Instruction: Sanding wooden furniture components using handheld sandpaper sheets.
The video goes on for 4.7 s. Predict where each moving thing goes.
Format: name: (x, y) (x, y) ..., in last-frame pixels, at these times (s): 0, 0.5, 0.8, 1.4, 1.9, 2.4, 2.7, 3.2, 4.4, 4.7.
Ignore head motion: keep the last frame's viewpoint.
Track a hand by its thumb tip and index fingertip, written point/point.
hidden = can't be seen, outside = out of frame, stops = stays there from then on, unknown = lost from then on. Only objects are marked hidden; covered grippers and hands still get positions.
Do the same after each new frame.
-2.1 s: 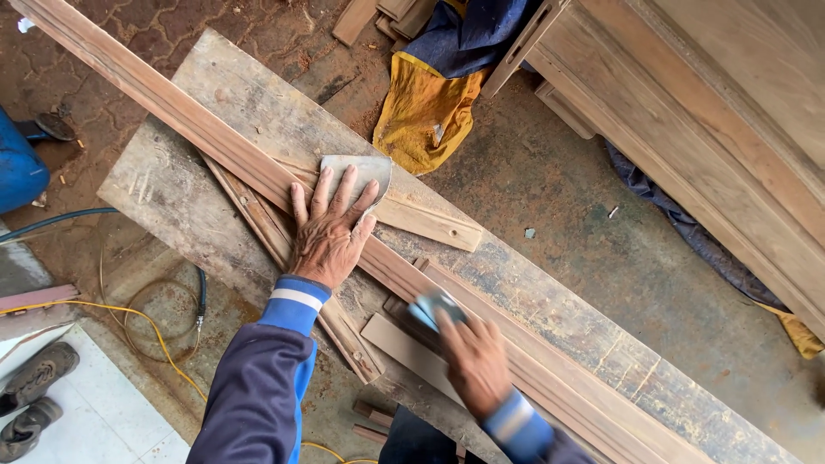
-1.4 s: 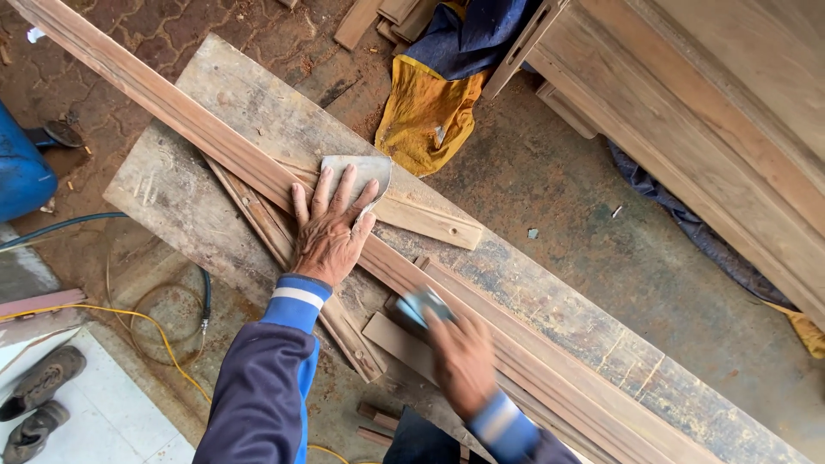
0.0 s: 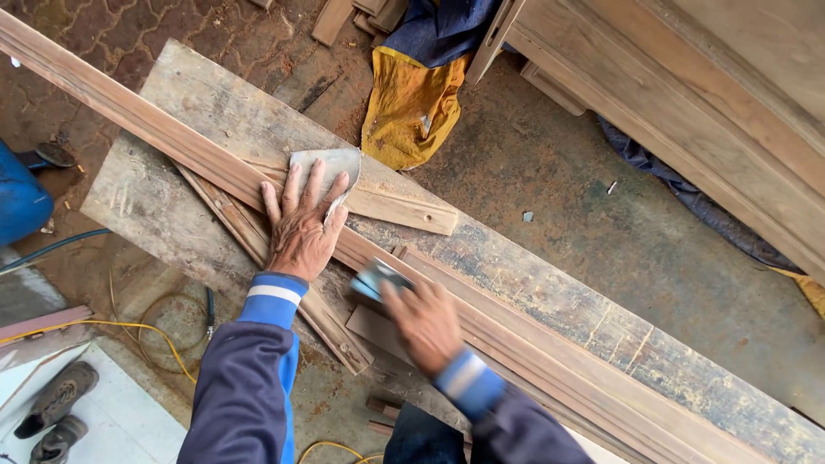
folded blue sandpaper: (382, 282) (419, 301) (390, 281) (451, 314) (386, 276) (487, 347) (344, 254) (609, 425) (607, 396) (543, 360)
grey sandpaper sheet: (325, 174) (324, 175) (324, 176) (322, 172) (322, 172) (324, 174) (321, 172) (323, 174) (446, 300) (444, 302)
left hand: (344, 209)/(345, 174) (343, 209)/(344, 173) (342, 209)/(343, 173) (342, 209)/(344, 173) (343, 209)/(344, 174) (342, 208)/(343, 174) (340, 207)/(342, 172) (353, 216)/(355, 181) (477, 327)/(463, 294) (476, 328)/(462, 294)
right hand: (412, 315)/(389, 278) (443, 331)/(425, 298) (418, 315)/(394, 277) (469, 345)/(454, 314) (412, 309)/(397, 281) (488, 367)/(480, 342) (370, 292)/(355, 262) (610, 449)/(603, 420) (620, 428)/(611, 394) (568, 397)/(549, 358)

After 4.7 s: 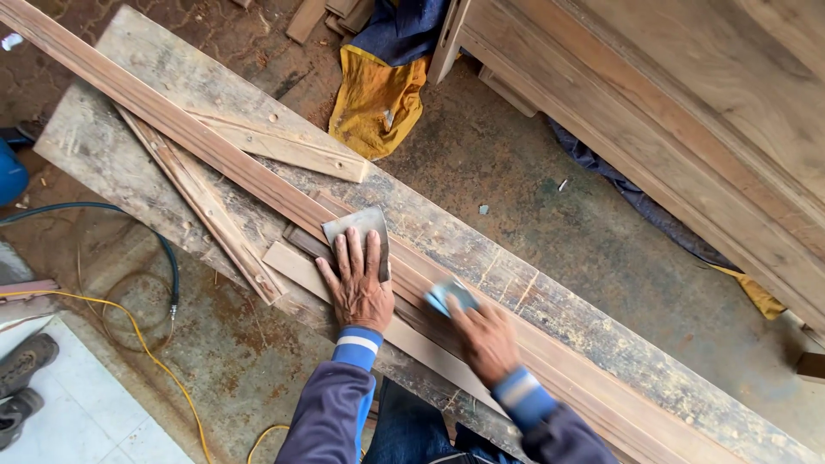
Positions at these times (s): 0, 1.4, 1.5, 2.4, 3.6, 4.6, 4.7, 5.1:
folded blue sandpaper: (450, 299) (421, 280) (376, 248) (410, 271) (345, 215) (400, 253) (351, 225) (387, 250)
grey sandpaper sheet: (357, 238) (264, 162) (263, 164) (265, 160) (224, 138) (223, 141) (222, 140) (211, 138)
left hand: (387, 265)/(372, 231) (299, 192)/(280, 157) (298, 192)/(279, 158) (290, 187)/(271, 146) (256, 172)/(238, 132) (255, 176)/(240, 138) (255, 175)/(240, 137) (245, 168)/(224, 133)
right hand: (471, 334)/(452, 295) (431, 300)/(419, 273) (398, 277)/(378, 246) (426, 298)/(409, 264) (354, 259)/(349, 213) (400, 288)/(396, 251) (363, 262)/(358, 225) (397, 280)/(380, 241)

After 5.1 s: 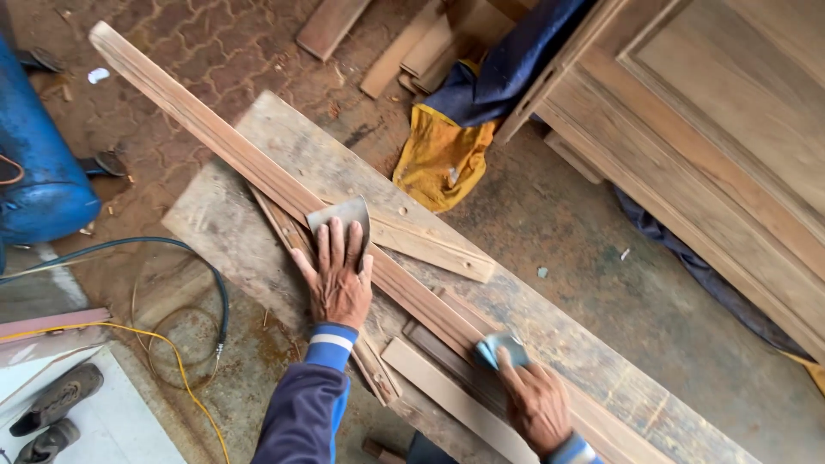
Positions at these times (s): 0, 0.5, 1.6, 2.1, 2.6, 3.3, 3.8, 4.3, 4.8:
folded blue sandpaper: (501, 351) (436, 306) (370, 248) (363, 249) (369, 248) (346, 221) (343, 223) (344, 226) (448, 314)
grey sandpaper sheet: (340, 227) (337, 229) (331, 235) (312, 219) (311, 202) (304, 201) stops
left hand: (368, 257)/(354, 223) (354, 258)/(344, 227) (341, 260)/(331, 230) (328, 238)/(318, 208) (314, 216)/(306, 186) (307, 214)/(300, 185) (303, 212)/(298, 184) (304, 209)/(298, 181) (307, 206)/(299, 179)
right hand: (510, 384)/(498, 343) (453, 330)/(431, 297) (390, 275)/(371, 251) (377, 278)/(359, 248) (396, 277)/(372, 243) (378, 255)/(348, 222) (360, 259)/(345, 227) (375, 265)/(346, 227) (476, 339)/(447, 308)

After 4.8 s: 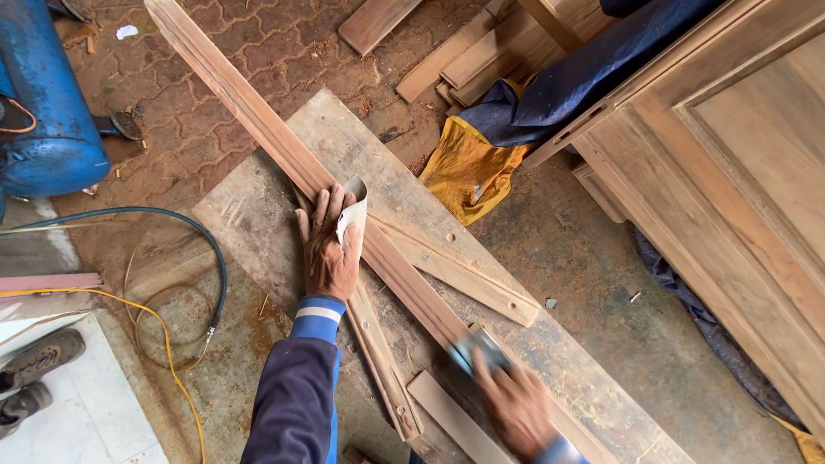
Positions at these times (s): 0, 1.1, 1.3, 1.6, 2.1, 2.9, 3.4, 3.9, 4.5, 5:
folded blue sandpaper: (477, 353) (509, 384) outside outside outside (529, 417) (510, 398) (493, 376) (490, 370) outside
grey sandpaper sheet: (351, 210) (343, 213) (360, 215) (482, 346) (484, 346) (467, 342) (458, 331) (459, 342) (456, 345) (454, 330)
left hand: (354, 224)/(348, 192) (347, 222)/(344, 192) (378, 243)/(372, 214) (499, 392)/(506, 350) (498, 385)/(501, 351) (483, 378)/(481, 346) (473, 368)/(470, 333) (465, 380)/(458, 337) (461, 378)/(455, 338) (465, 365)/(464, 330)
right hand: (502, 384)/(480, 349) (523, 418)/(511, 375) outside outside outside outside/(540, 420) (534, 435)/(520, 396) (519, 412)/(497, 373) (508, 409)/(496, 368) outside

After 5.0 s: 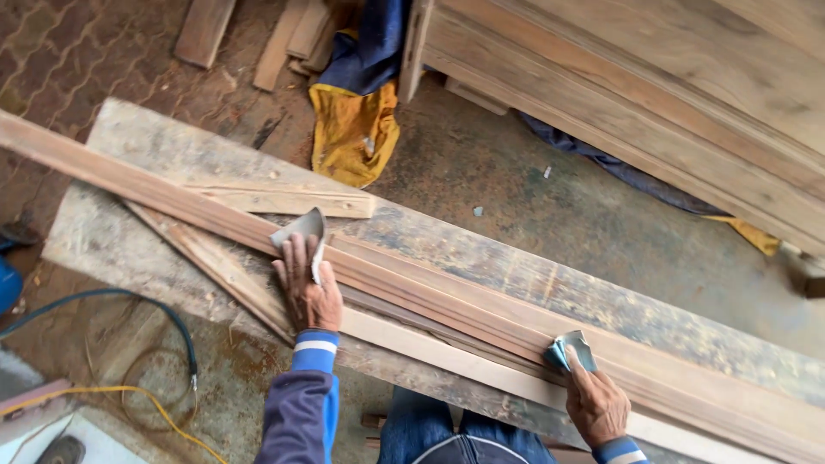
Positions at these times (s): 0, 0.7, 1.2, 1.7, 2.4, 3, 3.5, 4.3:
folded blue sandpaper: (570, 352) (680, 397) (757, 427) (762, 415) outside (748, 413) (709, 409) (592, 370)
grey sandpaper sheet: (300, 237) (400, 269) (472, 288) (477, 287) (484, 292) (473, 291) (468, 288) (464, 292)
left hand: (324, 262)/(311, 235) (421, 308)/(411, 271) (489, 320)/(475, 287) (493, 321)/(478, 288) (502, 325)/(481, 291) (491, 323)/(475, 290) stops
right hand: (556, 376)/(553, 345) (646, 400)/(654, 385) (733, 433)/(733, 423) (751, 432)/(750, 419) (805, 450)/(794, 448) (740, 429)/(733, 430) (710, 434)/(708, 403) (618, 393)/(601, 364)

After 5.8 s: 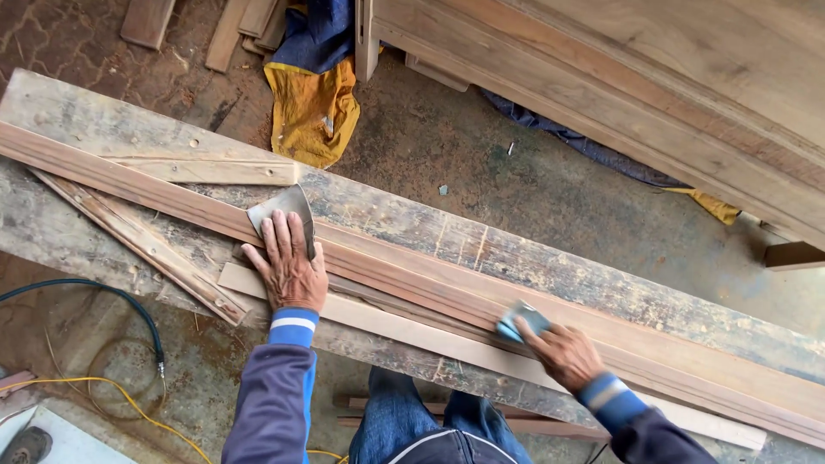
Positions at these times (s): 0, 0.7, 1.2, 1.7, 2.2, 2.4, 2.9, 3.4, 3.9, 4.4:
folded blue sandpaper: (522, 324) (379, 272) (399, 288) (486, 325) (535, 339) (458, 312) (498, 328) (570, 342) (469, 319) (391, 293)
left hand: (320, 246)/(292, 215) (320, 244)/(292, 212) (322, 245)/(294, 211) (320, 246)/(295, 213) (319, 247)/(294, 213) (318, 247)/(293, 211) (313, 244)/(291, 210) (312, 248)/(287, 214) (313, 245)/(287, 213) (304, 240)/(279, 207)
right hand: (530, 346)/(513, 317) (401, 299)/(381, 270) (414, 312)/(402, 281) (475, 348)/(481, 319) (514, 351)/(522, 332) (467, 341)/(472, 315) (494, 348)/(506, 326) (575, 366)/(570, 335) (489, 339)/(463, 307) (420, 315)/(393, 283)

